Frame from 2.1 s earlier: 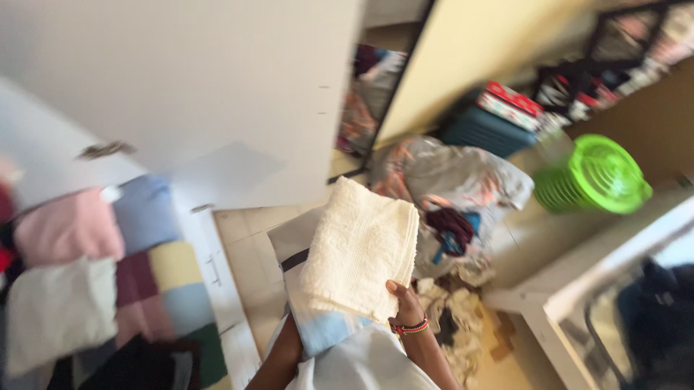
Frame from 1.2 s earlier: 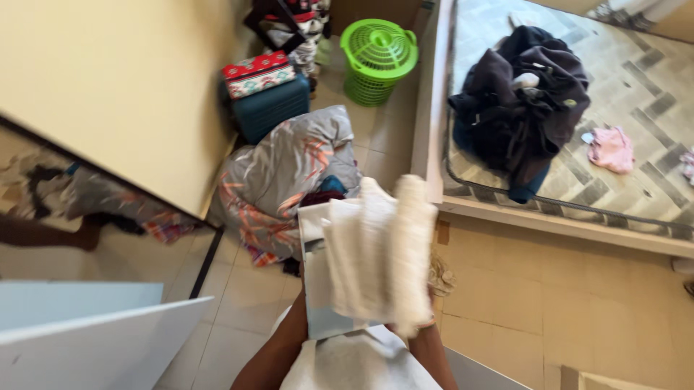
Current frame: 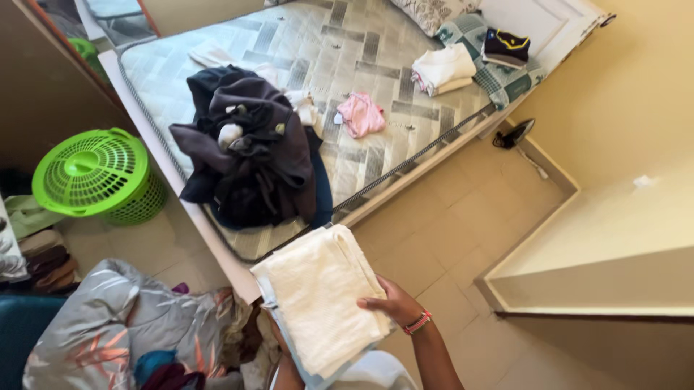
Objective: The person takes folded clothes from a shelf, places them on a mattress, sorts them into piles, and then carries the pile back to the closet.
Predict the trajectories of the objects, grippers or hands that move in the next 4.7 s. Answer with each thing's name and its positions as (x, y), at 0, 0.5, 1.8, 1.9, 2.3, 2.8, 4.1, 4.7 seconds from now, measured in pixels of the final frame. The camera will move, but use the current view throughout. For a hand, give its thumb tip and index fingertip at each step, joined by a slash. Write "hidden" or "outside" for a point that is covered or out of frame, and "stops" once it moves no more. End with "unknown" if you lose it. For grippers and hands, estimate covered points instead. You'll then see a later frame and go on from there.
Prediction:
folded cream and white towels: (322, 298) (439, 182) (389, 49) (377, 59) (363, 88) (354, 60) (361, 45) (361, 45)
folded grey cloth with black and blue pattern: (271, 309) (394, 158) (416, 96) (409, 102) (392, 130) (383, 133) (383, 66) (385, 55)
left hand: (263, 300)/(296, 280) (363, 178)/(389, 172) (394, 123)/(393, 122) (391, 129)/(390, 128) (378, 153)/(378, 152) (368, 156)/(369, 155) (366, 85)/(365, 94) (382, 82)/(374, 75)
right hand: (360, 301)/(355, 273) (463, 206)/(458, 193) (401, 62)/(397, 64) (389, 70)/(383, 73) (371, 96)/(375, 90) (366, 65)/(365, 62) (398, 78)/(400, 76) (378, 83)/(380, 74)

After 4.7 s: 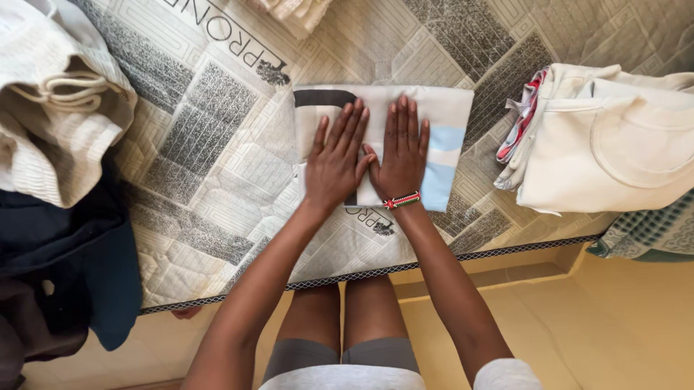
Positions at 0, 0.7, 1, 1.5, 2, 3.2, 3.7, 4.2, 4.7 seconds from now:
stack of folded white shirts: (602, 141) (602, 141) (602, 141) (525, 184) (424, 247) (373, 210) stops
left hand: (377, 153)/(365, 109) (341, 151)/(302, 118) (493, 218)/(448, 163) (490, 185)/(452, 157) (343, 261)/(330, 238) (219, 172)/(232, 147) (252, 158)/(257, 126) (403, 145)/(356, 136) (410, 175)/(375, 137)
right hand: (367, 141)/(396, 104) (423, 195)/(442, 175) (606, 257)/(658, 255) (608, 186)/(581, 168) (497, 241)/(480, 212) (496, 193)/(491, 167) (481, 252)/(455, 236) (380, 262)/(366, 232) (387, 264)/(366, 227)

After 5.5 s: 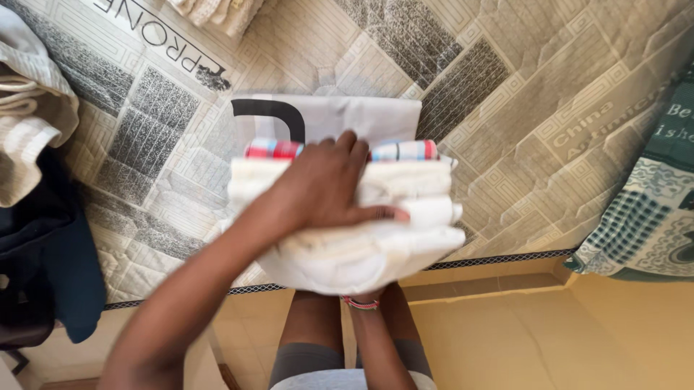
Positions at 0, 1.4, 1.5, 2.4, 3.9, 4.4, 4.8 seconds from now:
stack of folded white shirts: (347, 222) (416, 209) (404, 178) (403, 171) stops
stack of folded dark shirts with yellow trim: outside outside outside outside (602, 280) (424, 332) (261, 216)
left hand: (391, 221)/(345, 166) (332, 202)/(355, 163) (322, 154)/(344, 141) (362, 212)/(293, 166) (550, 226)/(548, 228) (366, 384)/(346, 301) (244, 232)/(243, 194)
right hand: (388, 252)/(373, 218) (476, 239)/(482, 193) (453, 183)/(463, 150) (459, 199)/(482, 156) (642, 322)/(614, 286) outside/(471, 311) (280, 248)/(317, 191)

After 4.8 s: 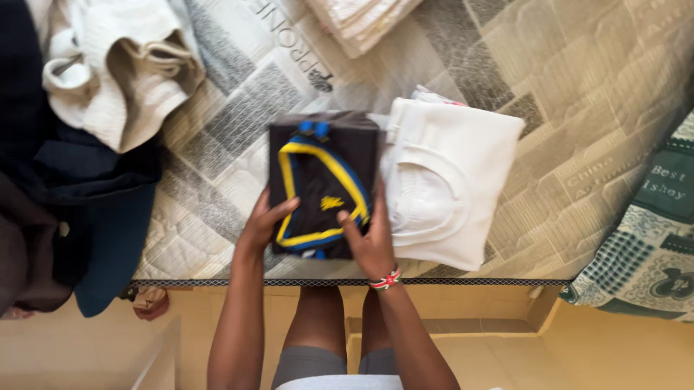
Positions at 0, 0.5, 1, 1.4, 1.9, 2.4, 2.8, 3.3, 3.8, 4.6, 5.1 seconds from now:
folded cream and white towels: (363, 19) (363, 19) (363, 19) (363, 19) outside outside (323, 136) (340, 141) (335, 130) (358, 170) (357, 129)
stack of folded dark shirts with yellow trim: (323, 186) (338, 155) (338, 160) (338, 160) (338, 160) (338, 160) hidden hidden hidden hidden hidden
left hand: (294, 203)/(292, 174) (309, 157)/(296, 132) (309, 90)/(286, 69) outside/(313, 1) outside/(312, 2) (354, 8)/(303, 4) (304, 206)/(299, 184) (327, 204)/(322, 195) (281, 143)/(272, 131) (309, 222)/(313, 199) (315, 138)/(302, 124)
right hand: (340, 212)/(377, 174) (322, 193)/(358, 158) (334, 192)/(360, 157) (362, 196)/(371, 174) (366, 196)/(373, 174) (380, 182)/(377, 153) (349, 203)/(402, 149) (345, 195)/(378, 157) (337, 169)/(392, 136) (361, 243)/(381, 219) (377, 165)/(421, 125)

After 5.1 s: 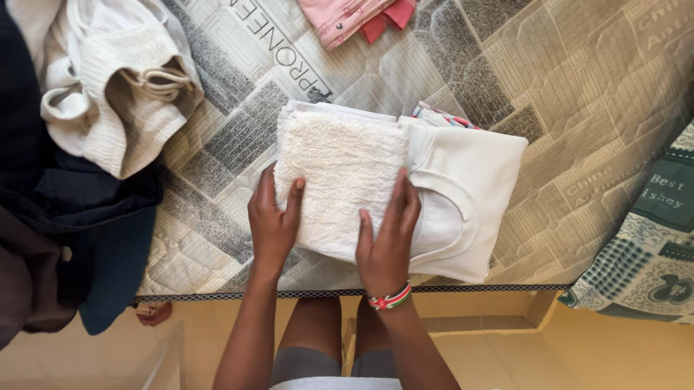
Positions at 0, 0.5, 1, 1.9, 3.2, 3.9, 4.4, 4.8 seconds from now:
folded cream and white towels: (338, 182) (332, 162) (332, 162) (332, 162) (266, 110) (244, 102) (321, 184) (515, 239)
stack of folded white shirts: (461, 200) (461, 200) (461, 200) (461, 200) (427, 186) (404, 174) (450, 271) (612, 369)
folded pink baby clothes: (356, 18) (356, 18) (356, 18) (301, 88) (315, 186) (297, 169) (360, 270) (556, 336)
left hand: (298, 178)/(284, 162) (332, 174)/(323, 138) (286, 19)/(286, 29) (303, 175)/(293, 159) (228, 159)/(270, 151) (233, 157)/(259, 152) (283, 232)/(302, 219) (442, 264)/(435, 252)
right hand: (363, 209)/(406, 170) (339, 178)/(356, 143) (372, 209)/(393, 175) (404, 203)/(402, 134) (457, 183)/(455, 166) (434, 162)/(428, 150) (503, 264)/(490, 239) outside/(663, 331)

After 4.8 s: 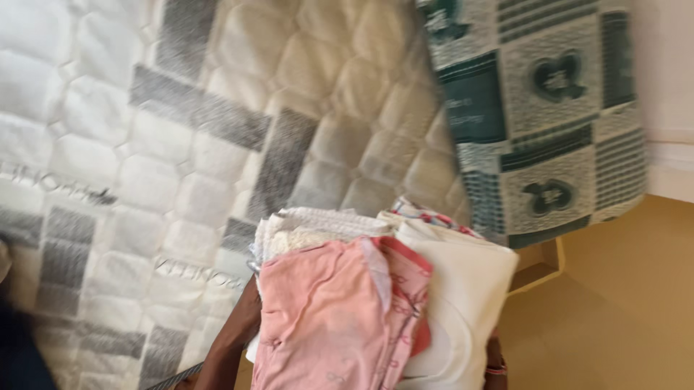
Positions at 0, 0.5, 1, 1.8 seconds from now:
folded cream and white towels: (309, 227) (672, 32) (605, 111) outside
stack of folded white shirts: (461, 303) outside outside outside
stack of folded dark shirts with yellow trim: hidden hidden (592, 130) outside
folded pink baby clothes: (338, 316) outside outside outside
left hand: (258, 277)/(282, 255) (630, 93)/(599, 83) (693, 11)/(657, 34) outside/(693, 35)
right hand: (529, 277)/(518, 241) outside outside outside

